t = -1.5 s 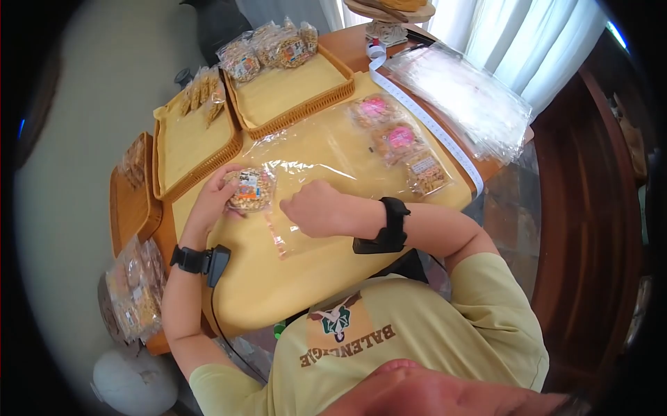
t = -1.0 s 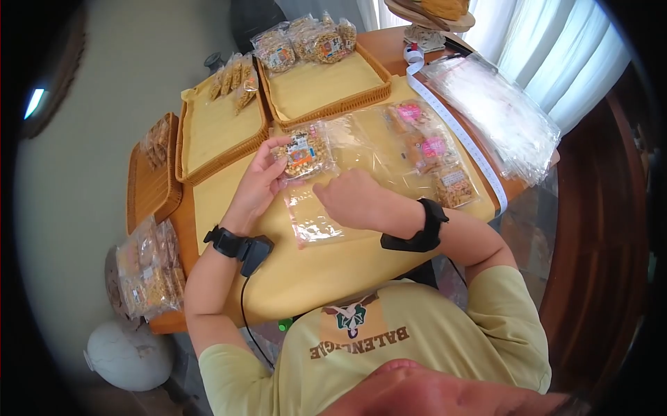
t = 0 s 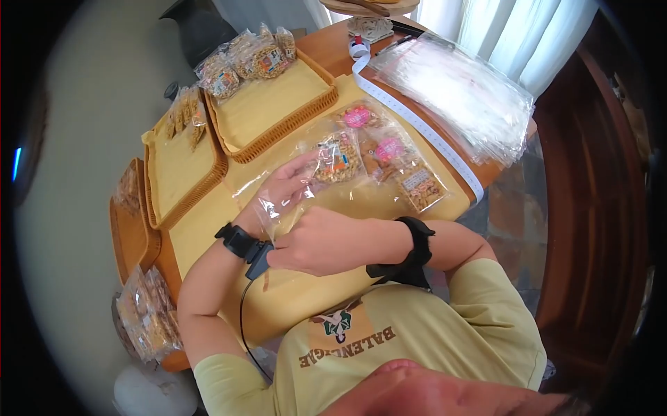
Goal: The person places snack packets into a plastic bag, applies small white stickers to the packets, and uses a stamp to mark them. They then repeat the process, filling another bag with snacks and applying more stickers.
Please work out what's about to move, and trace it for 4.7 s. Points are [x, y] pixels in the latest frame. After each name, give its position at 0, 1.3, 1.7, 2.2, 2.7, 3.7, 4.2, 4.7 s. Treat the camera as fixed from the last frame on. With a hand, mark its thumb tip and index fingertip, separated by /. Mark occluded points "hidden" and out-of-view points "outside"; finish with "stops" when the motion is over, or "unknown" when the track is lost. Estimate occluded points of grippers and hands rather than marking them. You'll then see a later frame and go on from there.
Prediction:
large clear plastic bag: [339, 187] [330, 194] [315, 192] [319, 184] [331, 185] [327, 191] [324, 196] [329, 188]
round snack packet with orange label: [337, 158] [305, 158] stops
yellow snack packet: [197, 125] [197, 125] [197, 125] [194, 117] [191, 110] [189, 171] [263, 228] [327, 193]
left hand: [315, 174]/[327, 154] [279, 201]/[285, 170] [240, 229]/[254, 217] [206, 124]/[204, 102] [183, 121]/[182, 113] [165, 171]/[162, 163] [241, 229]/[242, 221] [304, 225]/[303, 190]
right hand: [293, 259]/[294, 254] [284, 273]/[291, 266] [288, 271]/[296, 265] [289, 270]/[289, 264] [292, 275]/[293, 266] [283, 267]/[292, 261] [284, 270]/[287, 265] [293, 271]/[294, 264]

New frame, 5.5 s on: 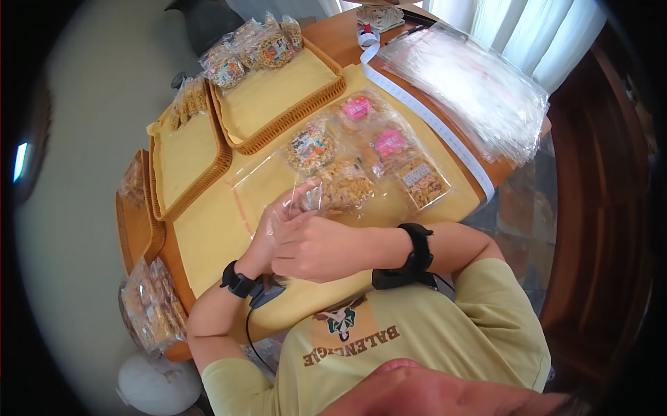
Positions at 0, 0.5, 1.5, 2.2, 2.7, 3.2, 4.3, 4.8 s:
large clear plastic bag: [339, 182] [339, 181] [345, 181] [340, 183] [323, 198] [342, 188] [338, 197] [341, 194]
yellow snack packet: [342, 185] [340, 188] [340, 188] [340, 188] [340, 188] hidden [337, 199] [341, 207]
round snack packet with orange label: [272, 50] [272, 50] [281, 52] [199, 140] [278, 230] [346, 215] [375, 221] [386, 225]
left hand: [315, 218]/[314, 182] [277, 234]/[292, 210] [277, 56]/[267, 34] [191, 143]/[187, 130] [266, 230]/[274, 217] [306, 217]/[315, 211] [335, 250]/[355, 215] [338, 248]/[366, 226]
right hand: [296, 273]/[296, 263] [296, 270]/[297, 263] [297, 274]/[295, 267] [299, 269]/[299, 263] [299, 270]/[293, 265] [294, 283]/[291, 274] [302, 302]/[297, 293] [303, 309]/[306, 299]

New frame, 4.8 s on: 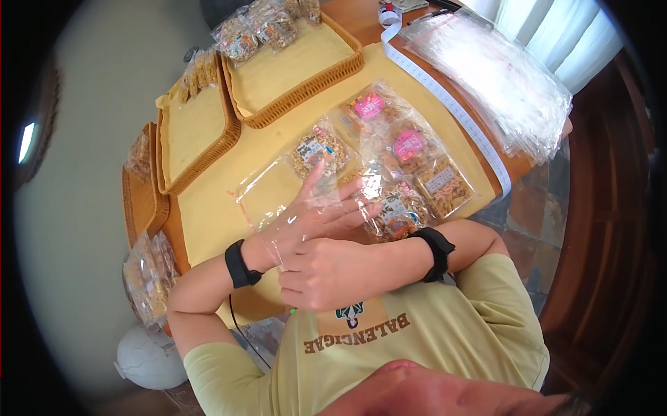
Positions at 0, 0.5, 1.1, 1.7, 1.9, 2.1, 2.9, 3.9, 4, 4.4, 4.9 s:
large clear plastic bag: [352, 177] [343, 195] [347, 192] [345, 191] [342, 189] [345, 193] [349, 192] [337, 200] [336, 204] [354, 213] [374, 211]
round snack packet with orange label: [318, 153] [316, 156] [309, 152] [308, 146] [305, 149] [307, 157] [302, 159] [293, 176] [293, 185] [306, 226] [316, 221]
yellow snack packet: [351, 190] hidden hidden [333, 188] [332, 198] [328, 204] [328, 204] [332, 207] [331, 215] [356, 236] [369, 236]
round snack packet with orange label: [397, 212] [375, 222] [385, 215] [388, 213] [389, 213] [396, 209] [395, 202] [393, 210] [394, 215] [422, 218] [429, 209]
left hand: [345, 232]/[376, 211] [346, 238]/[367, 198] [337, 223]/[354, 179] [338, 210]/[353, 170] [333, 213]/[343, 173] [300, 207]/[305, 168] [312, 214]/[320, 182] [237, 221]/[246, 187] [237, 222]/[241, 185] [274, 275]/[286, 239] [290, 289]/[309, 272]
right hand: [304, 296]/[307, 285] [360, 248]/[339, 223] [380, 236]/[365, 209] [388, 227]/[375, 198] [391, 221]/[377, 199] [399, 212]/[382, 195] [303, 234]/[281, 221] [357, 275]/[339, 261] [359, 276]/[345, 262] [424, 282]/[410, 261] [421, 284]/[413, 271]

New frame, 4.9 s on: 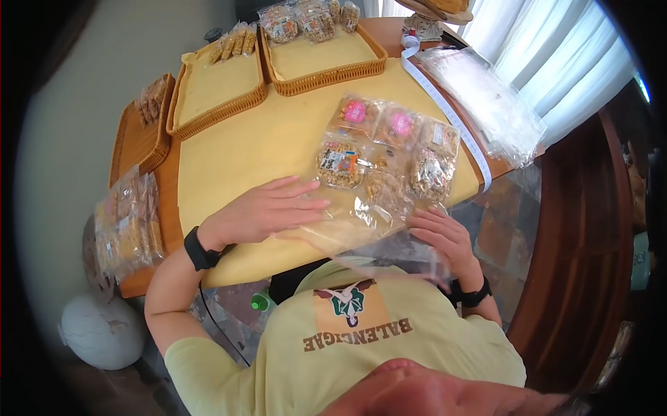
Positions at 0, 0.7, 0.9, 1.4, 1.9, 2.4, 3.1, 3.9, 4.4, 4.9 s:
large clear plastic bag: [380, 177] [390, 164] [390, 161] [390, 158] [392, 152] [346, 129] [301, 168] stops
round snack packet with orange label: [339, 163] [348, 171] [348, 167] [348, 164] [326, 148] [293, 125] [256, 145] stops
yellow snack packet: [384, 182] [387, 179] [387, 177] [385, 174] [389, 168] [376, 133] [300, 139] stops
round snack packet with orange label: [430, 175] [432, 180] [432, 180] [428, 178] [429, 164] [430, 144] [346, 144] stops
strip of white stickers: [450, 113] [450, 113] [450, 113] [450, 113] [450, 113] [450, 113] [450, 113] [451, 120] [392, 125] [380, 137]
left hand: [295, 231]/[320, 212] [336, 156]/[324, 151] [330, 152]/[323, 132] [317, 200]/[353, 173] [338, 176]/[355, 163] [278, 101]/[261, 64] [239, 137]/[237, 129] [205, 116]/[208, 117] [389, 187]/[382, 169] [379, 170]/[374, 170]
right hand: [419, 243]/[415, 228] [450, 199]/[454, 213] [451, 198]/[458, 206] [443, 216]/[438, 193] [441, 195]/[441, 175] [456, 99]/[442, 112] [344, 112]/[355, 129] [472, 161]/[480, 160] [397, 128]/[390, 133] [403, 132]/[410, 114]

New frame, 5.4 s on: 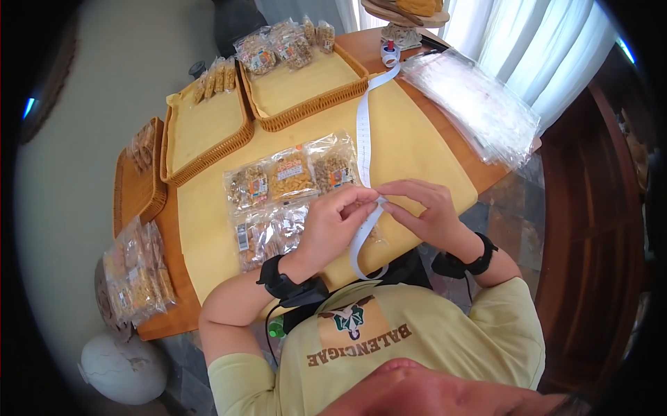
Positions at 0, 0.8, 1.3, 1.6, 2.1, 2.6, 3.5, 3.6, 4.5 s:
strip of white stickers: [366, 177] [395, 137] stops
small white sticker: [380, 201] hidden hidden hidden hidden [279, 207] [286, 208] [291, 211] [298, 193]
left hand: [371, 209]/[374, 198] [308, 203]/[309, 190] [237, 202]/[240, 195] [245, 211]/[248, 204] [268, 205]/[263, 188] [276, 214]/[275, 203] [270, 226]/[273, 214] [275, 230]/[277, 218] [268, 212]/[270, 199]
right hand: [387, 205]/[383, 191] [324, 167]/[331, 162] [289, 181]/[294, 174] [295, 190]/[301, 185] [288, 191]/[289, 183] [292, 206]/[295, 196] [291, 205]/[292, 210] [292, 205]/[294, 214] [300, 189]/[303, 186]

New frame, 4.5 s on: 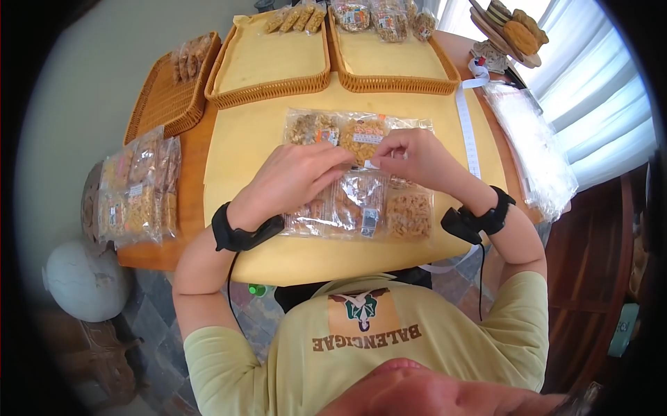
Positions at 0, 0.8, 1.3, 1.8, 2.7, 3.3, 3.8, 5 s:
small white sticker: [371, 164] [361, 159] [368, 154] [369, 151] [367, 152] [364, 151] [364, 151] hidden
small red stamp: [480, 62] [480, 62] [480, 62] [480, 62] [480, 62] [484, 62] [483, 63] [342, 131]
left hand: [340, 173]/[348, 160] [341, 164]/[348, 140] [361, 156]/[359, 153] [360, 148]/[356, 152] [353, 151]/[340, 137] [301, 141]/[296, 144] [294, 139]/[293, 142] [328, 150]/[322, 125]
right hand: [377, 161]/[378, 159] [369, 156]/[369, 153] [377, 156]/[373, 154] [395, 161]/[381, 145] [392, 171]/[376, 156] [484, 68]/[489, 63] [480, 64]/[485, 61] [349, 121]/[343, 119]

